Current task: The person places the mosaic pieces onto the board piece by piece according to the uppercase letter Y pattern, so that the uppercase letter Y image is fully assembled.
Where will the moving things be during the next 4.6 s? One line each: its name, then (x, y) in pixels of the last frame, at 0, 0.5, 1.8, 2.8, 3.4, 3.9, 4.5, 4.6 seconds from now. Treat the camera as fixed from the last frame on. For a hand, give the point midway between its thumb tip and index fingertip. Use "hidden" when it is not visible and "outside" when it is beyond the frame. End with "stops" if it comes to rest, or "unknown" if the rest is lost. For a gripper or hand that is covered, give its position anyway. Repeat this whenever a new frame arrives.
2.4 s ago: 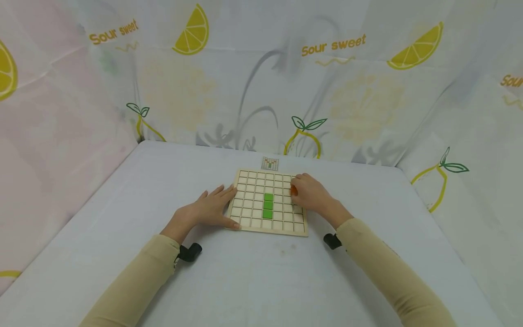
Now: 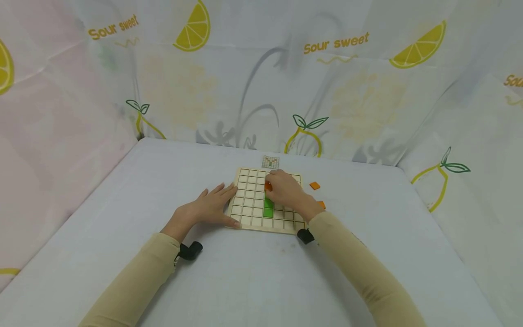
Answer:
right hand: (263, 188) (258, 188) (256, 188) (261, 189) (269, 189) (281, 190) (292, 191) (294, 191)

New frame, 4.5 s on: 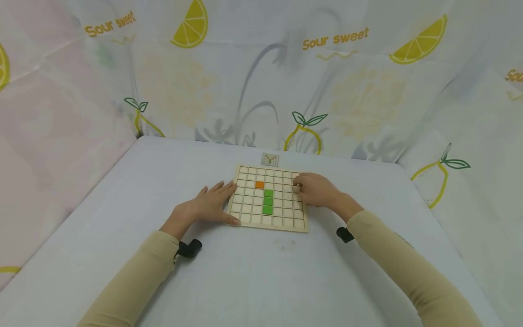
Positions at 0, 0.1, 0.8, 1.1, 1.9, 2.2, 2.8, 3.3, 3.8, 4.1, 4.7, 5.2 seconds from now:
orange square mosaic tile: hidden hidden hidden hidden (310, 197) (309, 196) (306, 193) (299, 189) (290, 185) (285, 183) (278, 180) (273, 177)
right hand: (291, 188) (293, 189) (299, 195) (300, 196) (303, 200) (305, 201) (300, 196) (292, 193) (284, 188) (279, 186) (271, 183) (268, 180)

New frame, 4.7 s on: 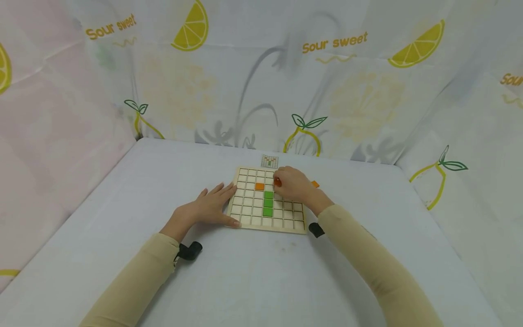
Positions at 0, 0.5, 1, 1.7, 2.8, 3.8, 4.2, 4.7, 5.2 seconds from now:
orange square mosaic tile: (278, 182) (273, 179) (268, 177) (258, 177) (252, 178) stops
right hand: (272, 185) (268, 182) (264, 181) (255, 180) (246, 177) (254, 178) (266, 182) (276, 181) (289, 184)

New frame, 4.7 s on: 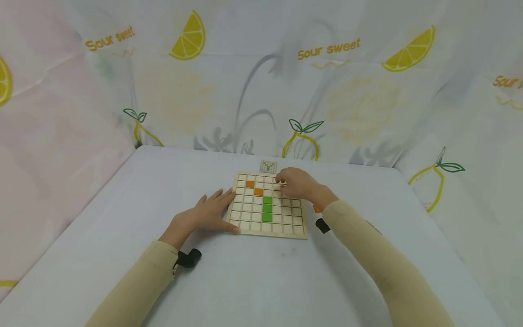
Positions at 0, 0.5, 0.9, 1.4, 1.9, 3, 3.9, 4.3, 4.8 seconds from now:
right hand: (275, 186) (288, 189) (296, 189) (305, 189) (308, 191) (310, 193) (308, 192) (304, 191) (298, 191)

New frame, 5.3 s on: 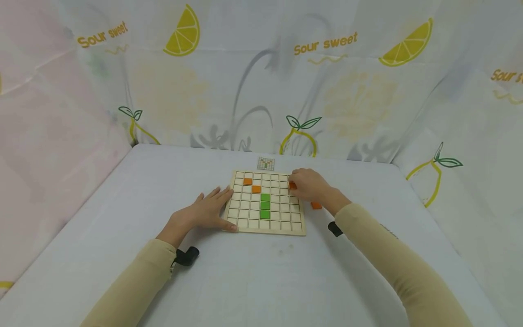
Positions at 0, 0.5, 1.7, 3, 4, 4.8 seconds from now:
orange square mosaic tile: (293, 185) (288, 186) (276, 188) stops
right hand: (288, 189) (282, 190) (273, 191) (275, 192) (288, 195) (300, 197)

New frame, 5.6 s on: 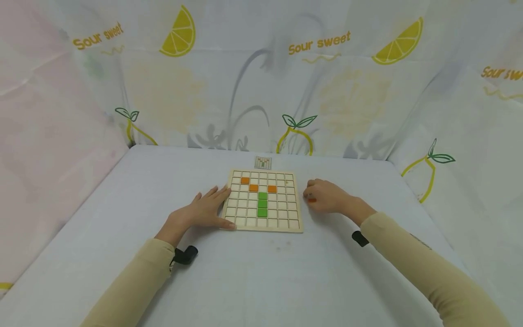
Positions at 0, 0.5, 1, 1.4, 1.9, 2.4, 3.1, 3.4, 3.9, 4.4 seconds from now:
orange square mosaic tile: (312, 200) (314, 199) (314, 196) (310, 194) (303, 187) (297, 185) (287, 183) (284, 183) stops
right hand: (303, 201) (306, 202) (307, 200) (303, 196) (296, 191) (291, 187) (282, 186) (278, 185) stops

